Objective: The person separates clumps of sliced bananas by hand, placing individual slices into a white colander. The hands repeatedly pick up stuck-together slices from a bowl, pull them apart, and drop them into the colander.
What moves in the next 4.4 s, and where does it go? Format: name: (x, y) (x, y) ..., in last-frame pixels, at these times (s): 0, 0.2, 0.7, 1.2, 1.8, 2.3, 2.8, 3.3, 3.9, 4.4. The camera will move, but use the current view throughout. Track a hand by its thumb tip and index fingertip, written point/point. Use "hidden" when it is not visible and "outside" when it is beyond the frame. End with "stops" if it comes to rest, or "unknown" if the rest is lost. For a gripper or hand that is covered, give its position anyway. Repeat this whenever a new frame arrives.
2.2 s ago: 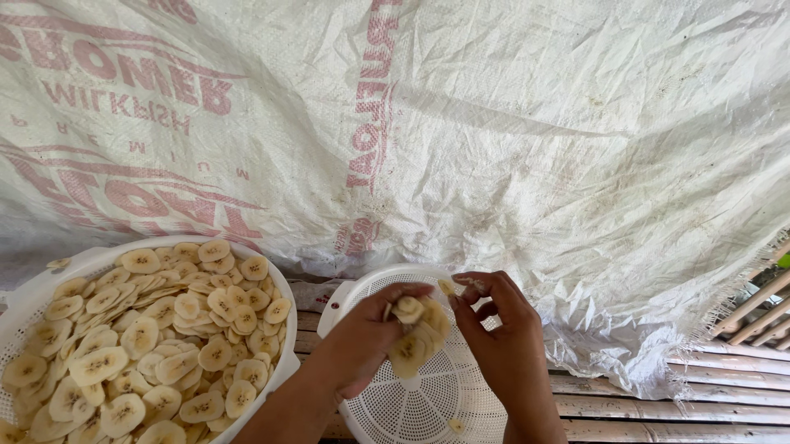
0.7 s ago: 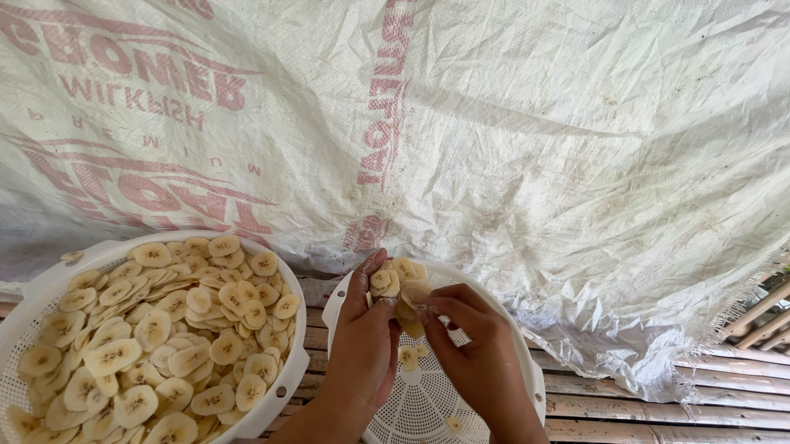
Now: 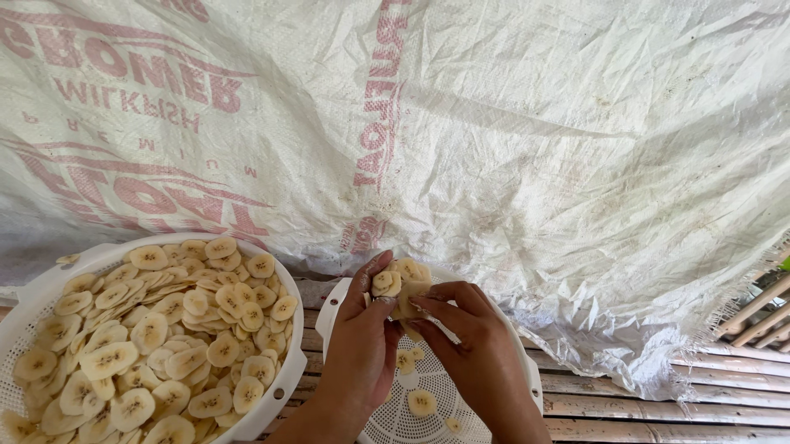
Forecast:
clump of banana slices: (404, 290) (409, 292) (402, 289) (417, 304) (423, 302) (425, 310) (424, 308) (416, 300) (403, 290) (412, 298)
left hand: (388, 296)/(391, 259) (392, 294)/(394, 261) (378, 288)/(387, 259) (389, 294)/(401, 266) (412, 297)/(407, 265) (425, 326)/(435, 276) (414, 304)/(423, 269) (412, 315)/(425, 268) (405, 304)/(390, 245) (412, 297)/(401, 250)
right hand: (419, 324)/(415, 296) (438, 307)/(430, 290) (413, 332)/(415, 295) (449, 298)/(443, 285) (466, 293)/(466, 274) (443, 318)/(440, 286) (484, 300)/(488, 283) (433, 318)/(442, 284) (471, 296)/(463, 276) (464, 300)/(460, 285)

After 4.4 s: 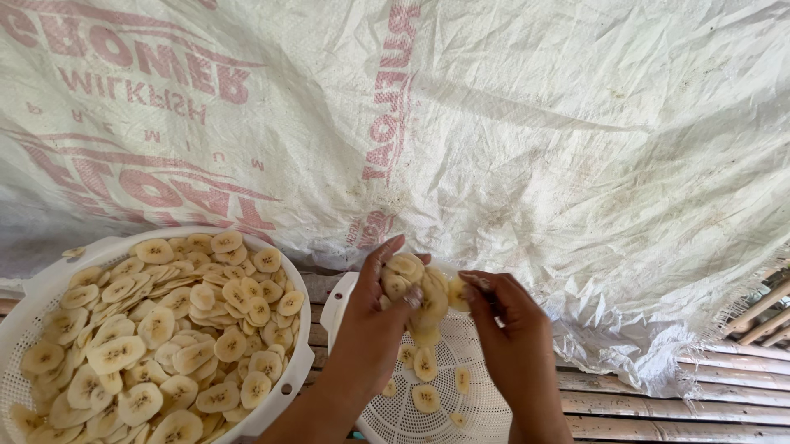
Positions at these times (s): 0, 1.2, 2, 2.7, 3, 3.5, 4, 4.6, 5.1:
clump of banana slices: (416, 292) (417, 300) (422, 295) (402, 283) (413, 290) (413, 289) (423, 292) (430, 304) (438, 308)
left hand: (416, 292)/(405, 243) (409, 290)/(419, 251) (393, 277)/(429, 262) (360, 255)/(389, 236) (363, 265)/(396, 246) (368, 268)/(398, 243) (402, 295)/(418, 261) (425, 320)/(424, 253) (427, 322)/(424, 250)
right hand: (469, 293)/(465, 279) (468, 295)/(467, 277) (429, 322)/(433, 297) (490, 294)/(479, 273) (450, 312)/(447, 293) (464, 309)/(464, 298) (424, 317)/(433, 293) (451, 313)/(450, 288) (470, 299)/(462, 277)

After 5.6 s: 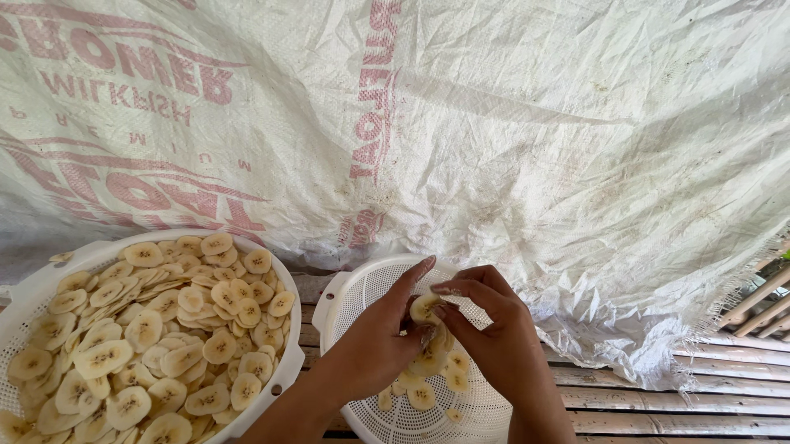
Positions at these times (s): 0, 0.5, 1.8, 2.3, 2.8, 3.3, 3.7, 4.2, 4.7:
clump of banana slices: (427, 316) (423, 319) (405, 307) (407, 303) (422, 308) (396, 279) (379, 266) (402, 277) (381, 265)
left hand: (430, 331)/(429, 262) (421, 295)/(429, 291) (410, 289)/(415, 273) (383, 283)/(396, 255) (406, 308)/(409, 264) (391, 291)/(378, 238) (386, 283)/(384, 240) (420, 289)/(422, 282) (392, 271)/(398, 254)
right hand: (441, 310)/(437, 285) (453, 309)/(448, 287) (470, 285)/(469, 279) (465, 293)/(460, 277) (446, 301)/(437, 280) (455, 298)/(448, 276) (451, 296)/(449, 277) (457, 299)/(450, 281) (479, 281)/(472, 262)

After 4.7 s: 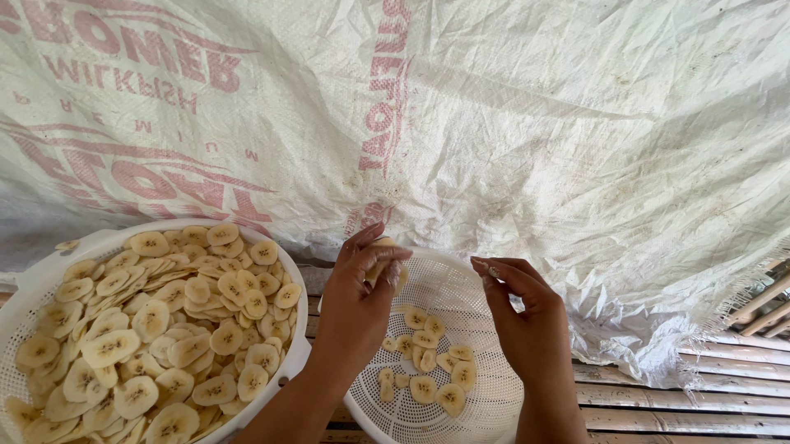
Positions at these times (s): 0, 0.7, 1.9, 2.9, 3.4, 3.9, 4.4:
clump of banana slices: (386, 263) (430, 306) (426, 295) (424, 299) (424, 300) (435, 299) (433, 297)
left hand: (397, 269)/(404, 252) (423, 322)/(424, 249) (414, 308)/(419, 247) (410, 310)/(425, 251) (416, 300)/(418, 245) (428, 304)/(432, 277) (426, 308)/(443, 273)
right hand: (486, 280)/(478, 261) (442, 311)/(439, 284) (442, 308)/(434, 284) (435, 314)/(432, 281) (463, 293)/(459, 271) (476, 288)/(472, 265) (445, 299)/(451, 268)

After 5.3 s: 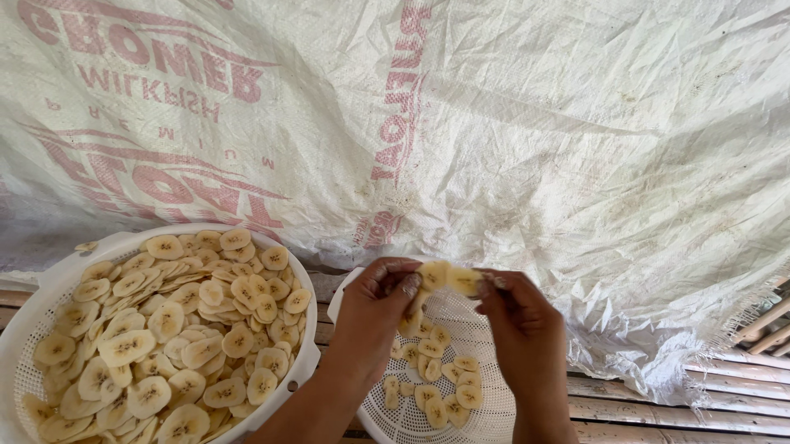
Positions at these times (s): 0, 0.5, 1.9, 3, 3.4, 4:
clump of banana slices: (427, 289) (435, 302) (447, 295) (438, 296) hidden hidden
left hand: (416, 282)/(424, 272) (428, 292)/(437, 286) (435, 313)/(432, 246) (418, 282)/(421, 276) (417, 288)/(416, 278) (421, 313)/(433, 248)
right hand: (484, 288)/(477, 274) (470, 299)/(462, 284) (444, 309)/(452, 276) (461, 310)/(457, 284) (471, 298)/(463, 281) (480, 298)/(474, 284)

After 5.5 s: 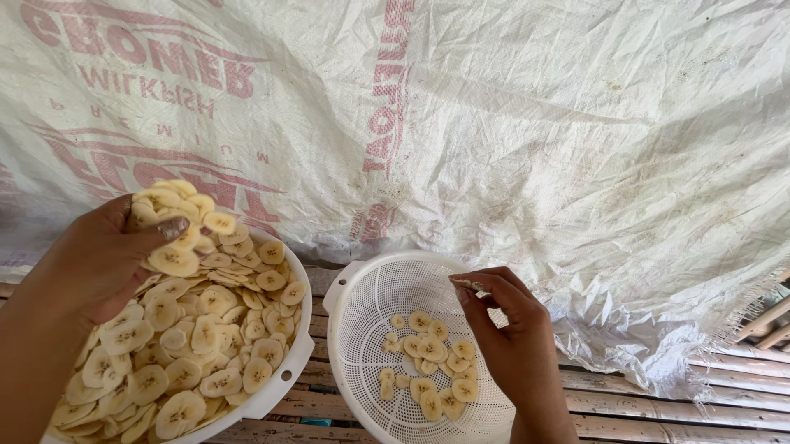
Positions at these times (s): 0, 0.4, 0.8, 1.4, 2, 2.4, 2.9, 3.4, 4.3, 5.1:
clump of banana slices: (178, 223) (386, 289) (390, 263) (378, 271) (380, 273) (399, 282) (397, 280) (405, 284) (409, 289) (404, 296)
left hand: (181, 218)/(184, 206) (383, 281)/(396, 267) (386, 256)/(400, 244) (374, 269)/(382, 254) (371, 270)/(385, 259) (380, 276)/(403, 271) (378, 278)/(404, 268) (386, 284)/(407, 271) (399, 292)/(413, 274) (405, 292)/(411, 279)
right hand: (463, 293)/(455, 277) (439, 292)/(437, 261) (468, 285)/(461, 274) (447, 297)/(445, 287) (453, 294)/(449, 273) (424, 310)/(415, 284) (441, 294)/(440, 279) (441, 286)/(433, 277) (443, 295)/(438, 277) (467, 288)/(465, 266)

